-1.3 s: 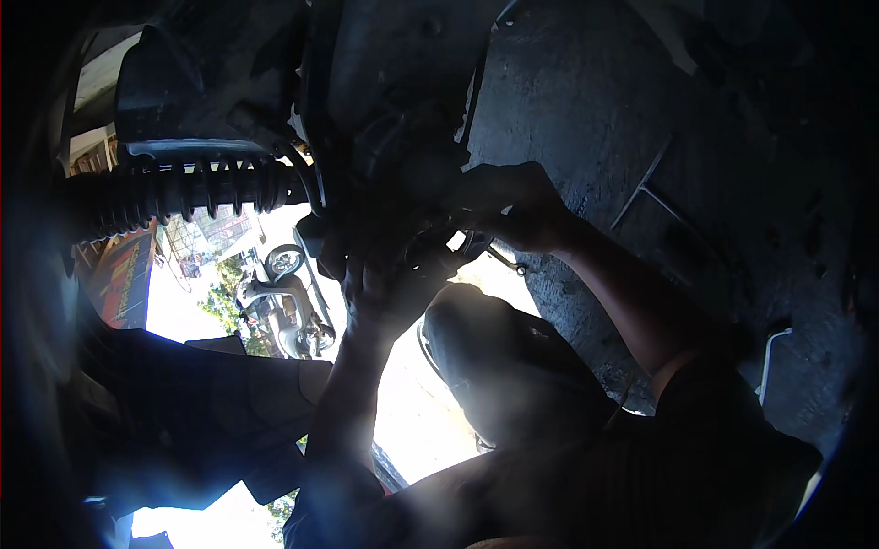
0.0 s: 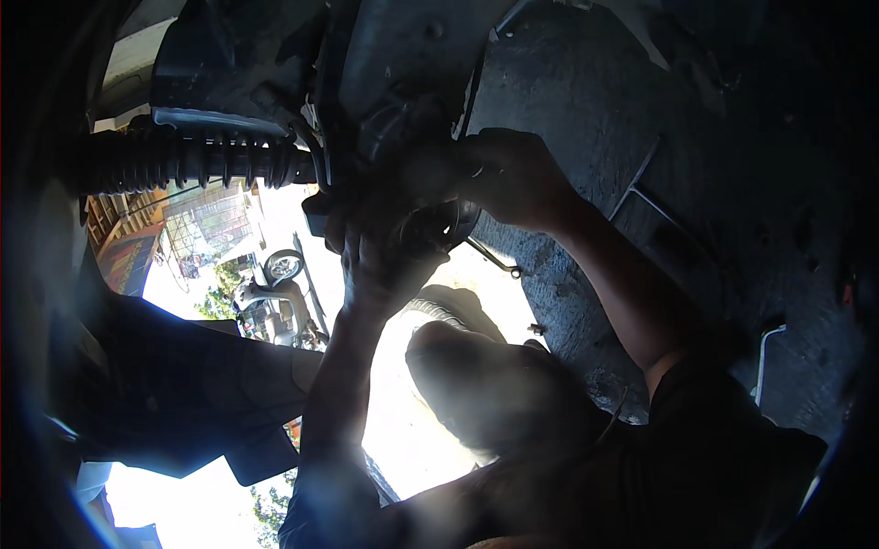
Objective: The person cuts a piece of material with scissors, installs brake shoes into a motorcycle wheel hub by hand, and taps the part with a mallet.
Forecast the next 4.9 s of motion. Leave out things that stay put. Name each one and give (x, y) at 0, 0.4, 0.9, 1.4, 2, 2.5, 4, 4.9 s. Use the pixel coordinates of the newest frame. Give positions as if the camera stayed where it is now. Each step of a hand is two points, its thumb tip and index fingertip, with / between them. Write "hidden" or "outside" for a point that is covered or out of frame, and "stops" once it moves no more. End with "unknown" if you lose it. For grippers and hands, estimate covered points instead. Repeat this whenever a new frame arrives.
black rubber mallet with green handle: hidden hidden hidden hidden (635, 231) (450, 135) (542, 159) (536, 159)
curved brake shoe set: (434, 217) (430, 213) (419, 230) (433, 242) (428, 228) (423, 225) (429, 217) (430, 219)
left hand: (434, 236)/(412, 193) (432, 233)/(407, 185) (367, 241)/(305, 217) (420, 238)/(376, 205) (467, 243)/(379, 220) (467, 242)/(384, 214) (468, 220)/(375, 220) (466, 212)/(374, 219)
right hand: (460, 189)/(460, 176) (481, 178)/(474, 174) (446, 188)/(448, 137) (641, 290)/(632, 257) (628, 287)/(655, 231) (522, 182)/(501, 126) (567, 199)/(559, 200) (570, 213)/(568, 182)

